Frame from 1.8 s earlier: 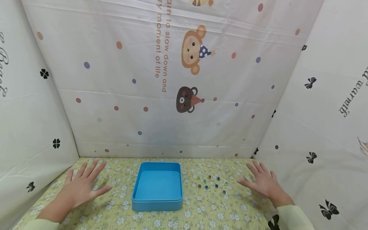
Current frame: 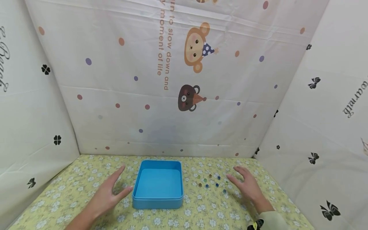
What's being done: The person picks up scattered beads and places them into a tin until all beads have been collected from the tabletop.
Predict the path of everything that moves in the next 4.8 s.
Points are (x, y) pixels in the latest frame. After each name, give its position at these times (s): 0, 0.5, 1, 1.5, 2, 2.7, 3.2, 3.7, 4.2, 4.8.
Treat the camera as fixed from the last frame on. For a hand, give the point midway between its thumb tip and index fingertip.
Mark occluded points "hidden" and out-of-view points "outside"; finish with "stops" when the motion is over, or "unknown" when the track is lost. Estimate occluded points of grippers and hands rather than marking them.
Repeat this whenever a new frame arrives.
left hand: (128, 176) (132, 180) (135, 184) (139, 188) stops
right hand: (233, 172) (228, 174) (227, 176) (226, 178) (226, 182) (226, 185) stops

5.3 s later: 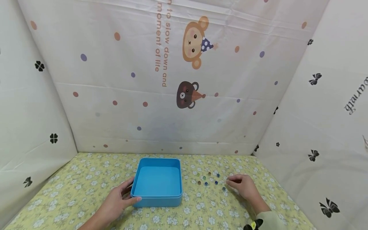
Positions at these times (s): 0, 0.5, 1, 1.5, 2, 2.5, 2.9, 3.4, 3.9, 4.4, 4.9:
clear green glass marble: (227, 180) (226, 180) (224, 181) (220, 181) (216, 181) (212, 181) (208, 181) (203, 180) (198, 179) (194, 180) (190, 180)
right hand: (228, 183) (227, 184) (224, 184) (221, 185) (216, 184) (213, 184) (209, 184) (204, 183) (198, 182) (194, 183) (189, 182)

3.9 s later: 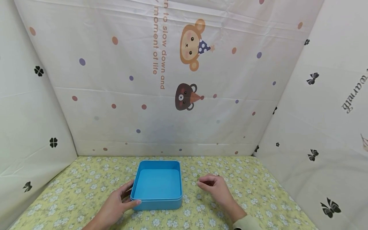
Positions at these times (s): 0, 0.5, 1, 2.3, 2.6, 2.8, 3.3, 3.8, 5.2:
clear green glass marble: (198, 181) (194, 182) (190, 181) (177, 178) (174, 177) (173, 176) (170, 174) (162, 174) (150, 181)
right hand: (198, 184) (194, 185) (189, 184) (177, 181) (174, 180) (173, 179) (170, 176) (163, 176) (148, 183)

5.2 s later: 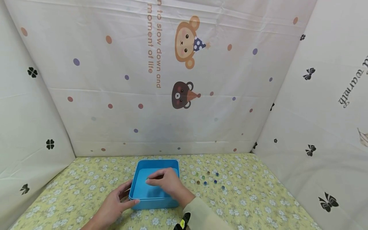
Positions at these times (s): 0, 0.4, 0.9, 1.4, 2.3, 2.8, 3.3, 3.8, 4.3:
clear green glass marble: (147, 180) (144, 181) (143, 182) (143, 184) (141, 189) (135, 190) stops
right hand: (146, 182) (143, 183) (142, 185) (142, 186) (140, 187) (143, 185) (147, 181) (156, 176) (167, 174)

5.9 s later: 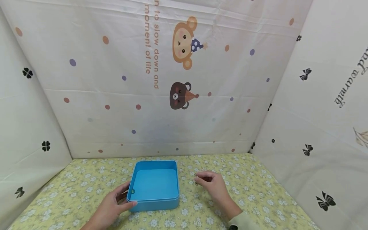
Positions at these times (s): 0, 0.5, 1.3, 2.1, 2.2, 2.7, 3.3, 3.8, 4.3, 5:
right hand: (196, 178) (207, 178) (217, 180) (221, 185) (221, 186) (222, 189) (222, 191) stops

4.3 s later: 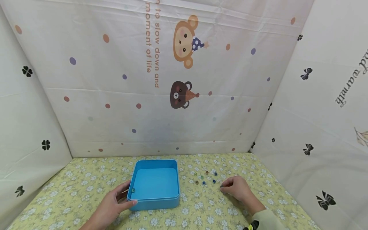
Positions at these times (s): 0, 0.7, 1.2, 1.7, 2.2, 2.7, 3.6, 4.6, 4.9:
light blue glass marble: (221, 188) (220, 188) (219, 188) (217, 188) (214, 187) (209, 185) (199, 182) (189, 180) (185, 179)
right hand: (223, 191) (222, 192) (220, 192) (218, 192) (214, 192) (210, 189) (200, 185) (189, 183) (185, 182)

